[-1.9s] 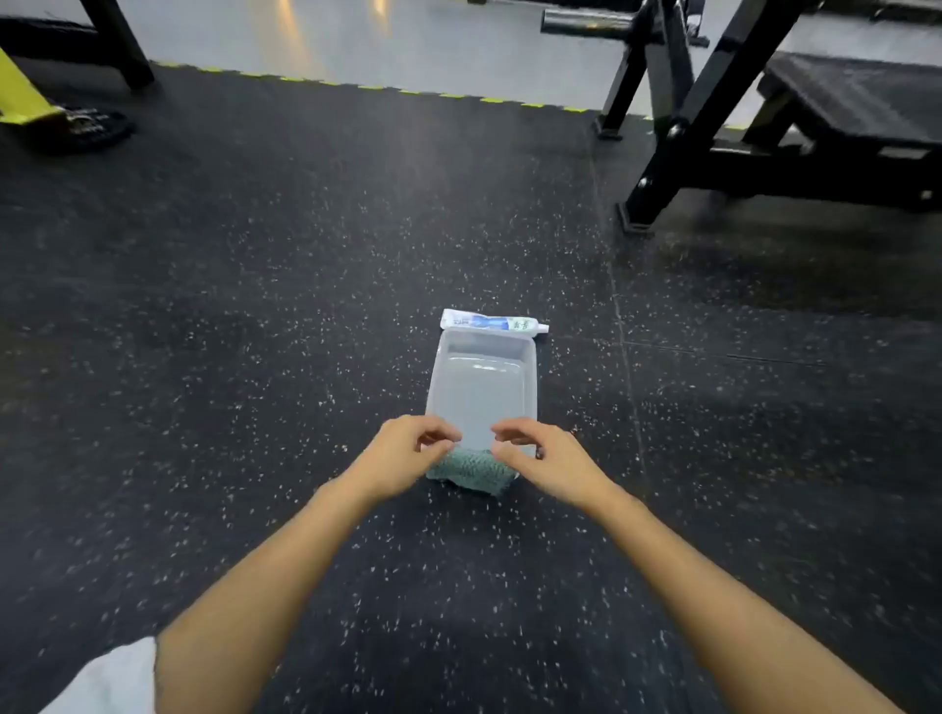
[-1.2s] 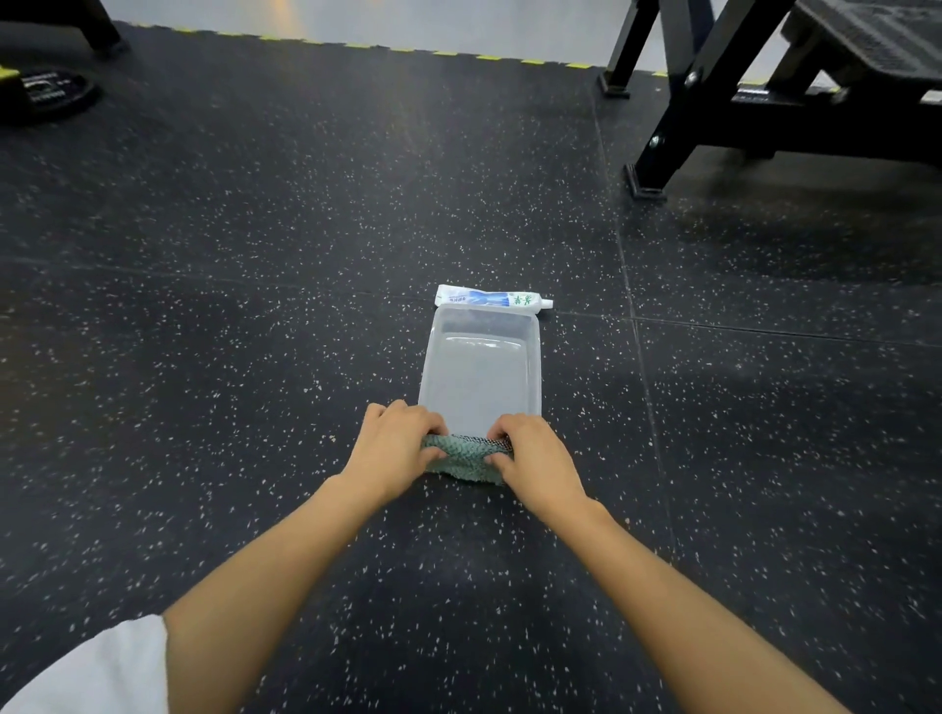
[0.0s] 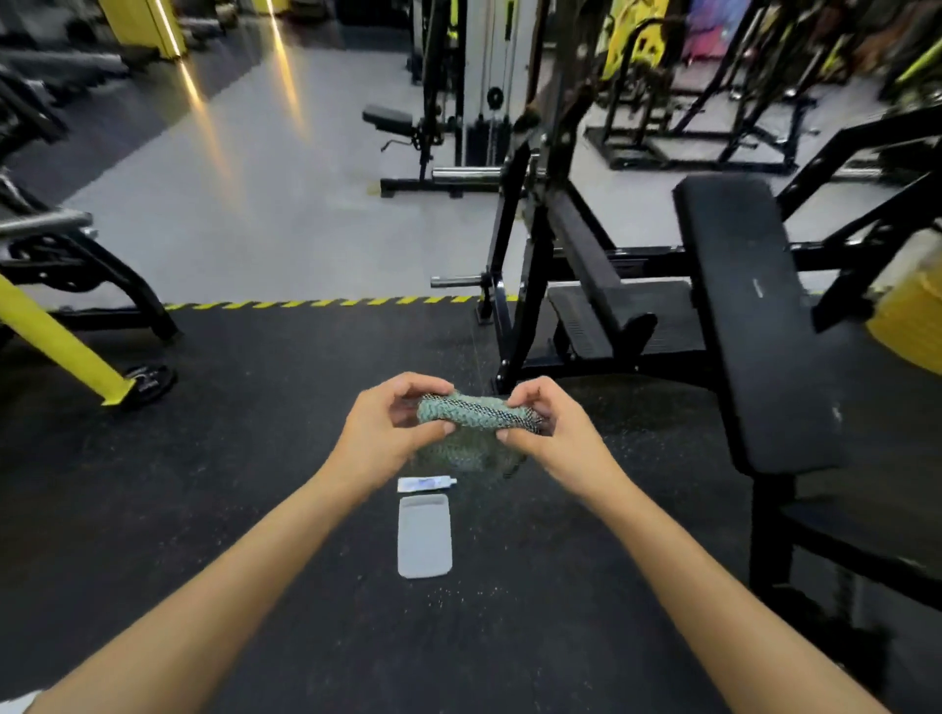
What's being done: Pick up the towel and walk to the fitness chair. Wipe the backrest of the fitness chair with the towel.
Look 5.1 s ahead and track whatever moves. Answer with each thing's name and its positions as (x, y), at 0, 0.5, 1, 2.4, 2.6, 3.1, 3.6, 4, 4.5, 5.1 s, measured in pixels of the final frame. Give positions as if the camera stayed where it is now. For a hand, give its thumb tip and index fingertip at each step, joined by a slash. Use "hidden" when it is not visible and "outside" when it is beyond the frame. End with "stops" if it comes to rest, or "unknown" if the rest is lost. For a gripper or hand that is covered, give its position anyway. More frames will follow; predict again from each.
green knitted towel: (480, 420) (753, 391) outside (738, 193) (735, 189) (727, 192) (712, 190) (710, 191) (709, 182) (706, 191)
left hand: (449, 431)/(451, 397) (708, 361)/(717, 344) outside (722, 191)/(726, 183) (718, 188)/(724, 178) (711, 190)/(717, 183) (690, 190)/(690, 169) (688, 202)/(686, 186) stops
right hand: (500, 439)/(512, 414) (782, 382)/(798, 343) outside (746, 190)/(741, 186) (741, 185)/(737, 183) (733, 185)/(728, 184) (720, 187)/(717, 170) (695, 204)/(698, 188) (693, 193)/(696, 177) (685, 203)/(690, 185)

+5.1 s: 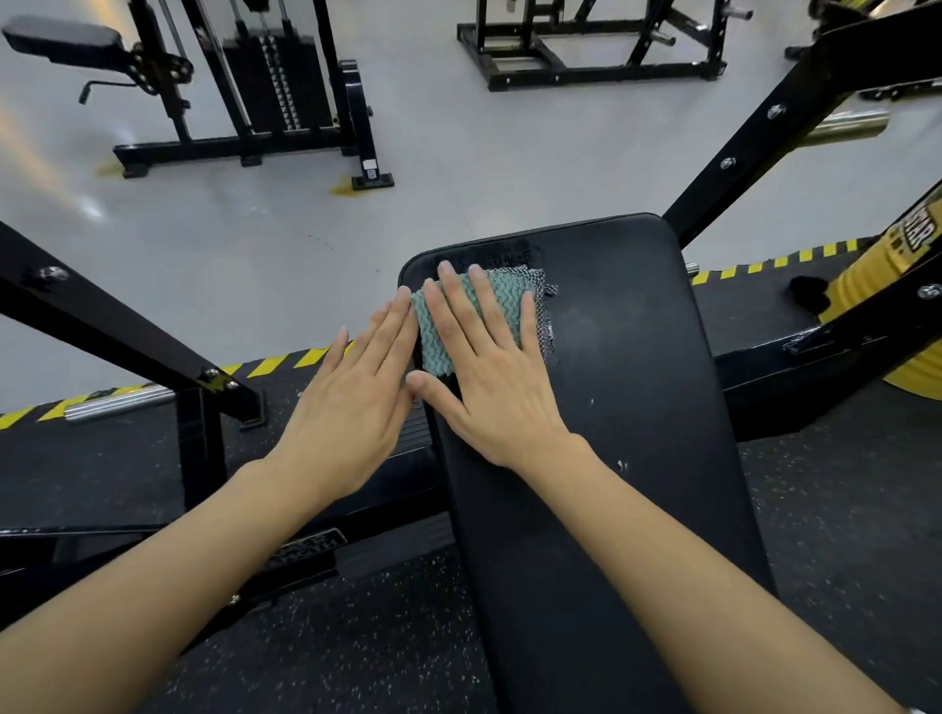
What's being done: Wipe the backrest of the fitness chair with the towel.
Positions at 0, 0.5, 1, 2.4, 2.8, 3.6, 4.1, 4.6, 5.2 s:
green knitted towel: (480, 317) (588, 263) (600, 265) (489, 380) (478, 307) (590, 337) (615, 427) (652, 255) (547, 534)
left hand: (412, 376)/(413, 304) (413, 380)/(410, 307) (429, 383)/(410, 309) (418, 389)/(407, 311) (409, 385)/(407, 308) (455, 394)/(436, 313) stops
right hand: (413, 367)/(437, 282) (518, 280)/(563, 216) (543, 295)/(568, 223) (428, 426)/(452, 346) (411, 341)/(435, 267) (535, 357)/(560, 291) (554, 466)/(576, 389) (606, 268)/(626, 213) (486, 572)/(501, 493)

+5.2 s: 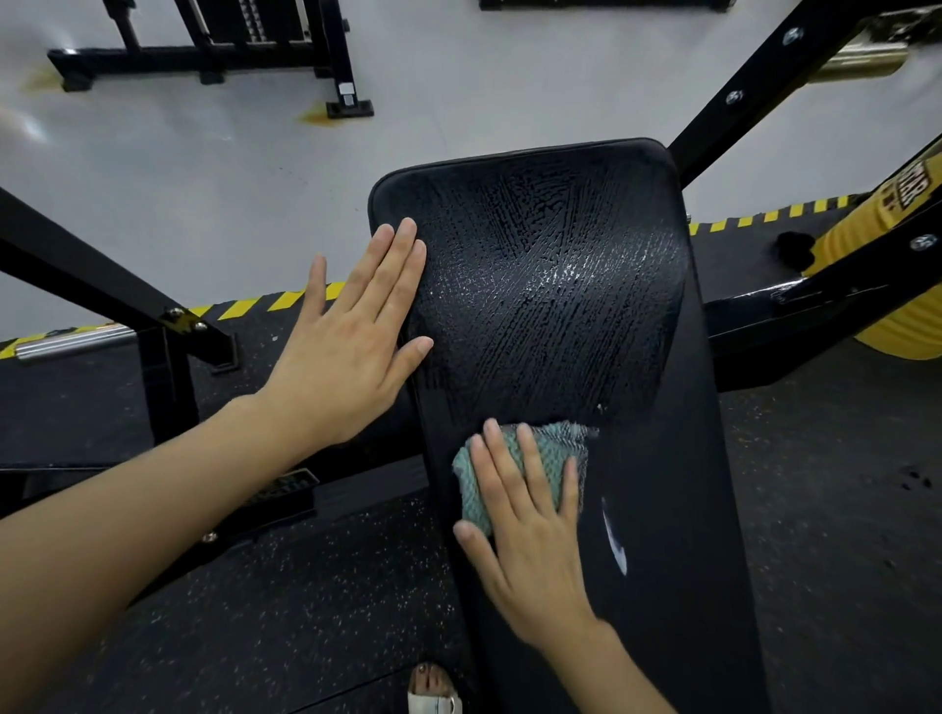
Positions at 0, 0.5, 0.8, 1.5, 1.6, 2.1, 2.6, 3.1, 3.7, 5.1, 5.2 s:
green knitted towel: (523, 474) (506, 423) (482, 465) (553, 421) (606, 404) (521, 442) (688, 337) (615, 432) (555, 504) (500, 483) (511, 505)
left hand: (425, 332)/(413, 245) (425, 330)/(411, 240) (427, 331)/(413, 241) (440, 349)/(415, 242) (439, 348)/(414, 241) (444, 347)/(415, 240) (450, 378)/(417, 275) (450, 376)/(413, 277) (456, 418)/(434, 329) stops
right hand: (459, 511)/(477, 434) (440, 451)/(468, 378) (428, 489)/(439, 421) (512, 439)/(524, 375) (568, 415)/(586, 355) (467, 471)/(483, 401) (652, 339)/(682, 289) (573, 459)/(580, 393) (497, 517)/(519, 450) (460, 500)/(473, 433) (469, 527)/(482, 460)

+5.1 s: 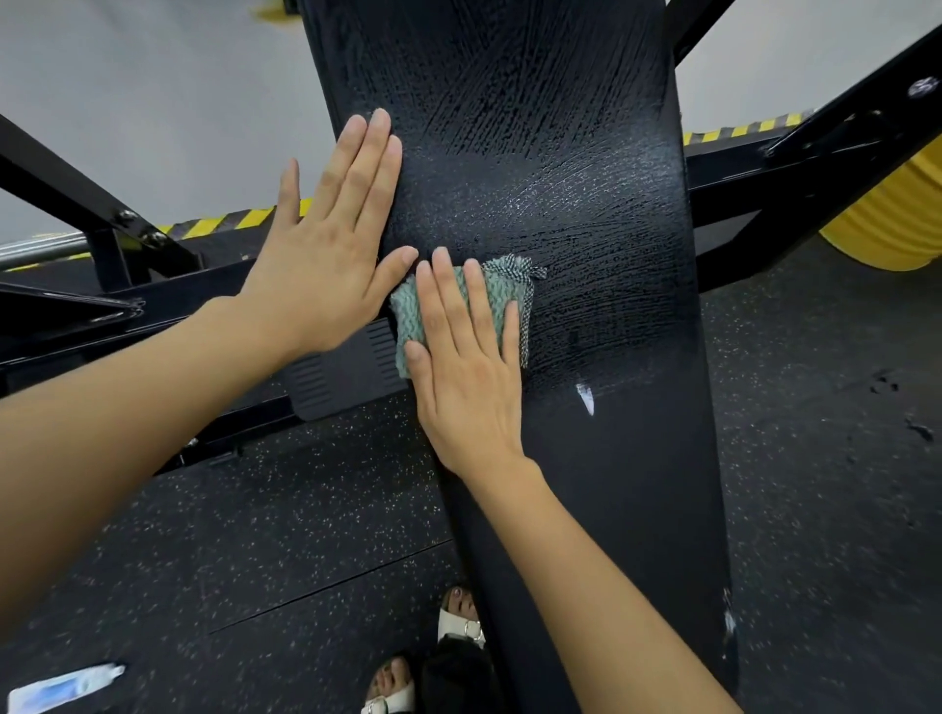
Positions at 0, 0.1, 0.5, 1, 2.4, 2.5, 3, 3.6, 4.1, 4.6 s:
green knitted towel: (462, 315) (474, 338) (541, 413) (605, 390) (601, 436) (641, 422) (486, 474) (618, 459) (554, 523) (598, 513)
left hand: (409, 239)/(384, 137) (411, 241)/(384, 138) (414, 242)/(387, 139) (415, 241)/(384, 136) (460, 314)/(433, 214) (462, 313)/(433, 214) (466, 348)/(441, 250) (476, 410)/(481, 326) (498, 462)/(532, 402) (503, 463)/(529, 398)
right hand: (420, 332)/(432, 263) (430, 360)/(443, 293) (499, 423)/(517, 362) (568, 402)/(591, 344) (569, 455)/(579, 394) (598, 432)/(619, 378) (439, 495)/(457, 431) (582, 458)/(617, 410) (525, 543)/(526, 485) (562, 511)/(595, 462)

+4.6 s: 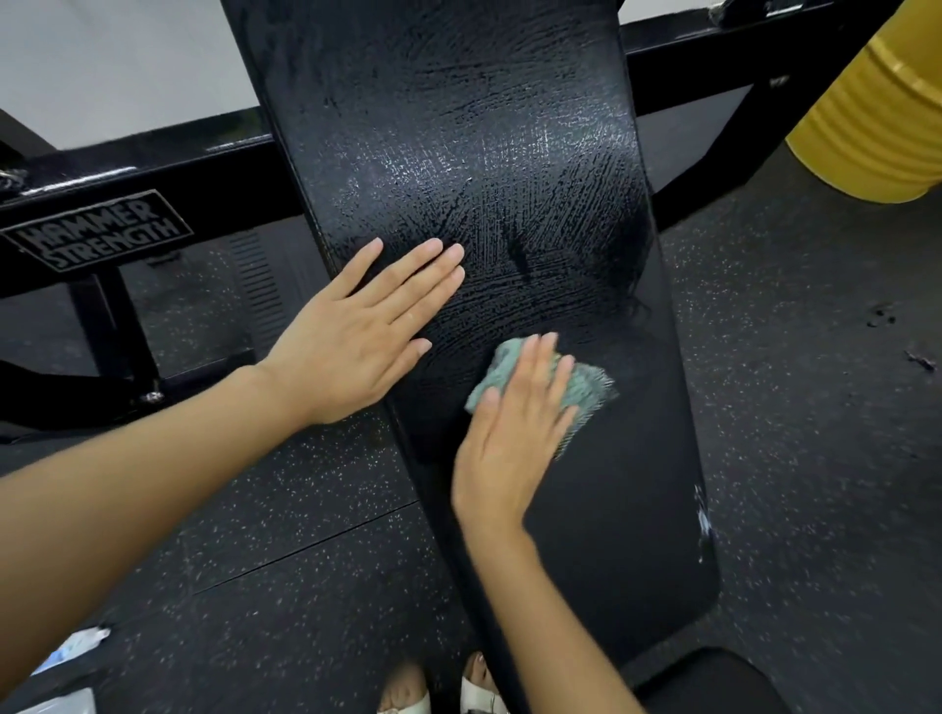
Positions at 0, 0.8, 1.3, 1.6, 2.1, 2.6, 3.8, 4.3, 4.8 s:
green knitted towel: (540, 389) (637, 358) (646, 300) (638, 262) (575, 473) (488, 451) (533, 543) (566, 595) (631, 443)
left hand: (430, 334)/(454, 261) (435, 336)/(452, 260) (438, 335)/(454, 262) (438, 333)/(454, 259) (437, 361)/(454, 288) (438, 379)/(459, 306) (451, 404)/(467, 329) (501, 524)/(527, 463) (499, 517)/(525, 456)
right hand: (500, 387)/(537, 339) (606, 370)/(628, 316) (615, 305)/(635, 250) (607, 276)/(625, 216) (538, 492)/(553, 433) (440, 467)/(462, 406) (495, 556)/(512, 499) (511, 591)/(549, 539) (586, 455)/(605, 403)

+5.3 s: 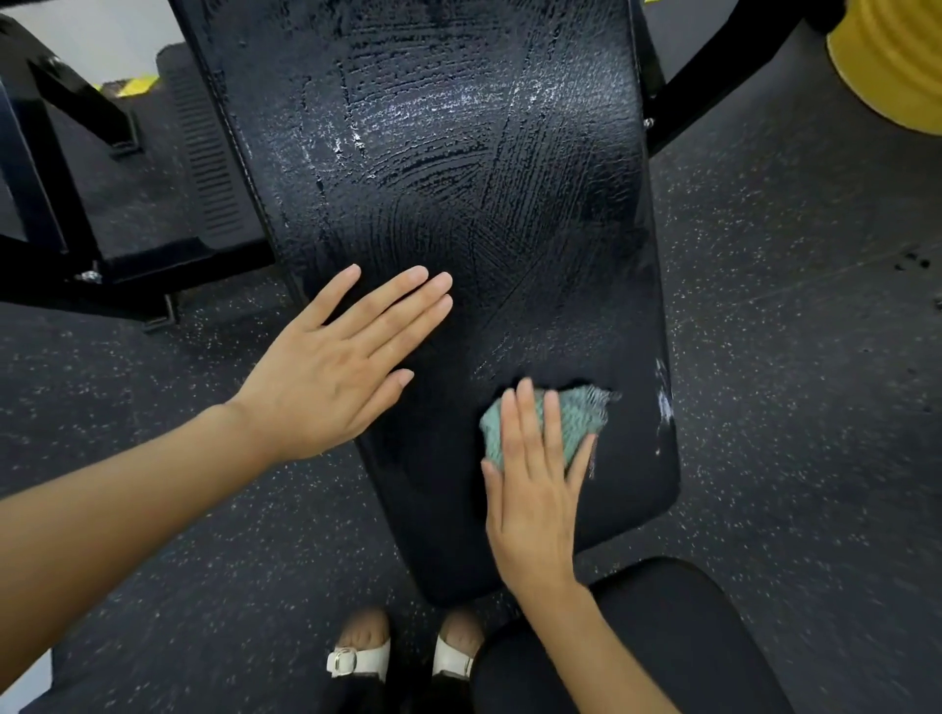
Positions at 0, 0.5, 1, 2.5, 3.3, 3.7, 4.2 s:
green knitted towel: (545, 428) (618, 270) (642, 382) (632, 318) (640, 395) (617, 490) (495, 426)
left hand: (407, 361)/(439, 286) (411, 360)/(437, 283) (432, 363)/(460, 287) (441, 361)/(470, 286) stops
right hand: (493, 450)/(514, 387) (576, 288)/(591, 223) (608, 407)/(623, 346) (633, 335)/(661, 281) (594, 388)/(623, 338) (573, 508)/(592, 453) (435, 441)/(456, 379)

